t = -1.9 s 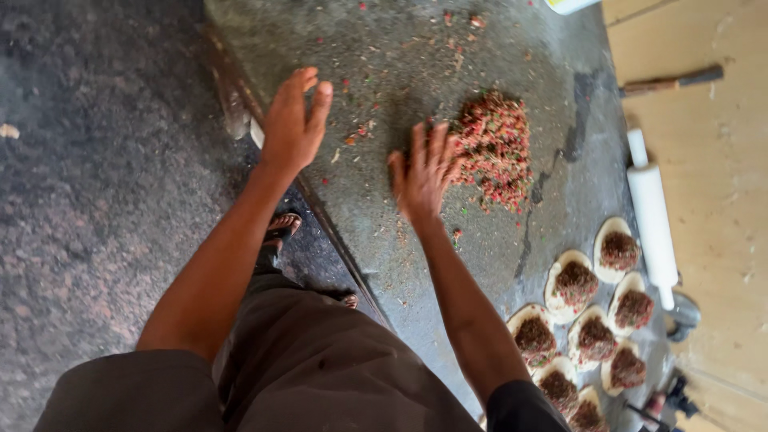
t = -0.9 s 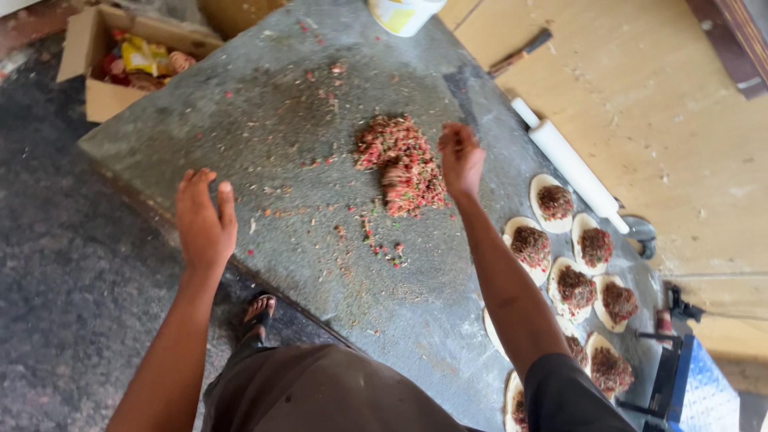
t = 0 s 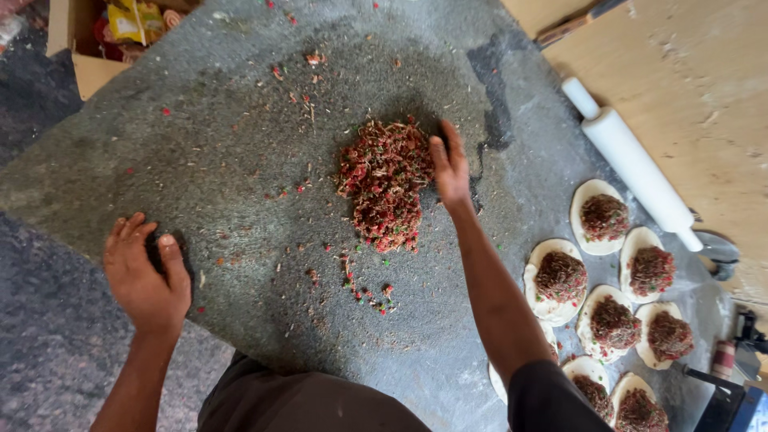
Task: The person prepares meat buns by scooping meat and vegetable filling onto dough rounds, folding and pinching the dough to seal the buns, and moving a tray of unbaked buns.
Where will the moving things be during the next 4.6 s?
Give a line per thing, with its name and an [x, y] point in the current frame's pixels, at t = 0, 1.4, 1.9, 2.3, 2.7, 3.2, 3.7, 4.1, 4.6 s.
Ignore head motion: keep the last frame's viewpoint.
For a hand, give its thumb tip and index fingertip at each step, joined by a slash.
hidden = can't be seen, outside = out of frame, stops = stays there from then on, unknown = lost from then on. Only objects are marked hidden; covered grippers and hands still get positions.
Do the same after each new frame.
pile of red and green filling: [384, 180] [321, 162] [337, 164] [341, 148] [321, 155] stops
left hand: [167, 237]/[153, 230] [158, 242]/[142, 230] [254, 138]/[284, 131] [302, 167]/[331, 167] [240, 240]/[223, 214] [398, 260]/[403, 247] [459, 312]/[441, 273] [500, 368]/[491, 324] [370, 344]/[347, 293]
right hand: [433, 140]/[444, 122] [360, 189]/[374, 169] [294, 257]/[307, 209] [380, 266]/[382, 244] [483, 243]/[489, 233] [539, 347]/[541, 275] outside/[557, 418] outside [441, 360]/[434, 342]

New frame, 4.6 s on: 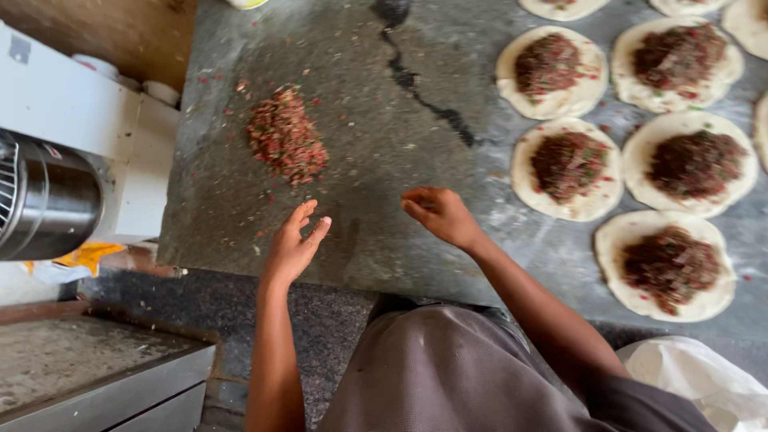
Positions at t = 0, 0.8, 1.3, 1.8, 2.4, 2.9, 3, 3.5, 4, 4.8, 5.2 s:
left hand: [330, 216]/[312, 199] [231, 215]/[234, 205] [261, 211]/[264, 196] [254, 228]/[256, 214] [378, 193]/[384, 178] [703, 227]/[702, 221] [723, 240]/[722, 236] [729, 245]/[735, 242] [644, 188]/[645, 184] outside outside
right hand: [408, 203]/[404, 196] [328, 185]/[307, 174] [325, 182]/[319, 181] [339, 201]/[320, 180] [509, 182]/[492, 183] [745, 284]/[740, 272] [713, 264]/[730, 258] [739, 266]/[759, 265] outside outside outside

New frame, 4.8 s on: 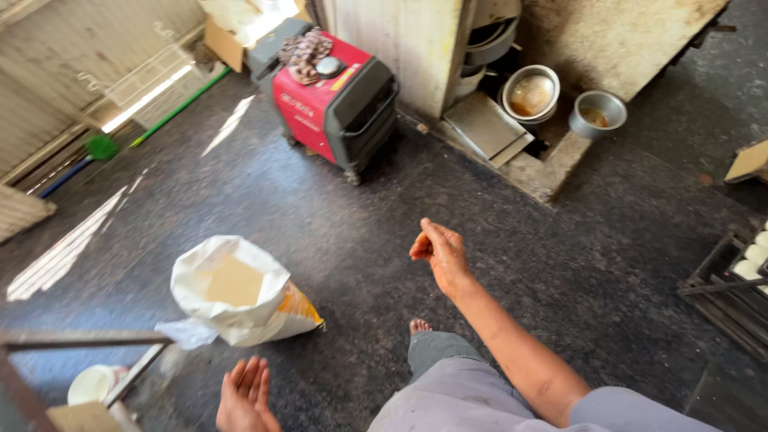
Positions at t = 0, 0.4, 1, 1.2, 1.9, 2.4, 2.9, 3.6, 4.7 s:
left hand: [224, 372]/[244, 362] [323, 206]/[330, 209] outside outside outside outside outside outside outside
right hand: [426, 223]/[423, 243] [492, 113]/[483, 130] outside outside outside outside outside outside outside

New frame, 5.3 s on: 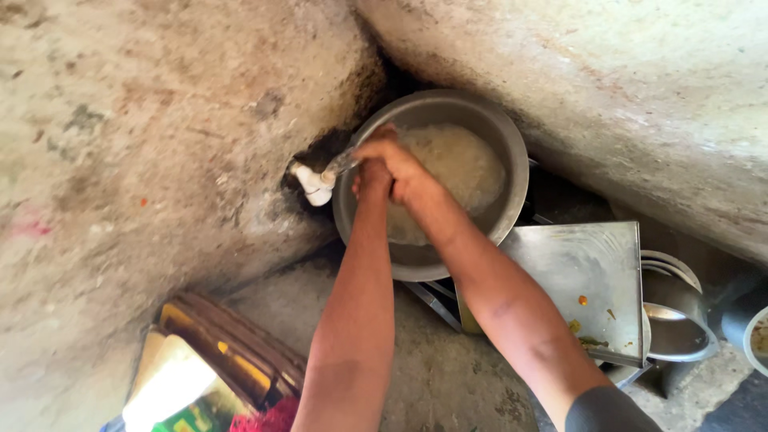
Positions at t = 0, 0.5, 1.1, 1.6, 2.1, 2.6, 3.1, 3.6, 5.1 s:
left hand: [366, 130]/[381, 121] [307, 199]/[335, 181] [306, 192]/[325, 180] [375, 194]/[393, 184] [341, 375]/[373, 368] outside outside outside outside
right hand: [363, 147]/[363, 151] [365, 141]/[371, 140] [362, 122]/[351, 134] [324, 176]/[302, 186] [357, 290]/[335, 294] outside outside outside outside

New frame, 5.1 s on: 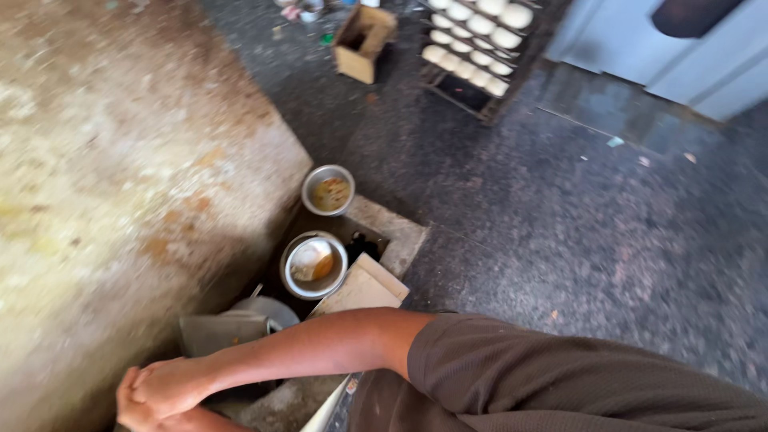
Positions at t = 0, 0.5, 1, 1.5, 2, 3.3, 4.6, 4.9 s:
metal rack with trays of unbaked buns: [482, 50] [482, 50] [482, 50] [482, 50] [482, 50] outside outside outside
left hand: [120, 362]/[124, 356] [203, 244]/[187, 234] [388, 227]/[373, 199] [544, 176]/[546, 170] [555, 123]/[539, 116] outside outside outside
right hand: [138, 404]/[145, 401] [357, 287]/[352, 270] [616, 328]/[614, 332] outside [706, 206]/[699, 208] outside outside outside

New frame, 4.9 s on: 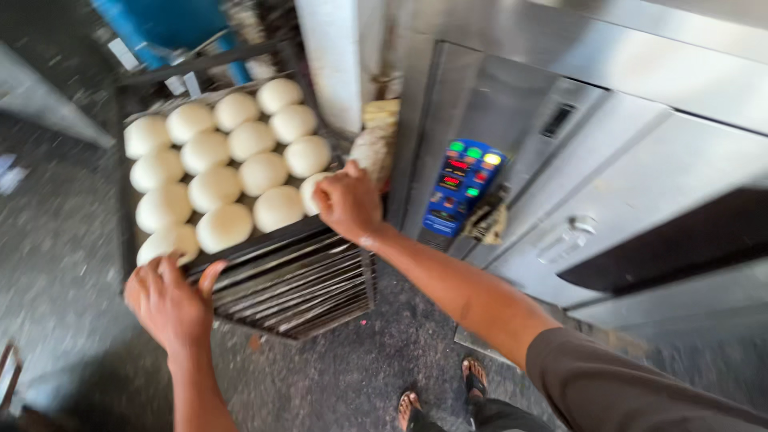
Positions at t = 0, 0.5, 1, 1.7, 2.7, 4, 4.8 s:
metal rack with trays of unbaked buns: [234, 186] [300, 230] hidden hidden hidden hidden hidden
left hand: [224, 264]/[178, 264] [515, 416]/[514, 407] outside outside outside unknown
right hand: [317, 191]/[326, 198] [611, 383]/[604, 377] outside outside unknown

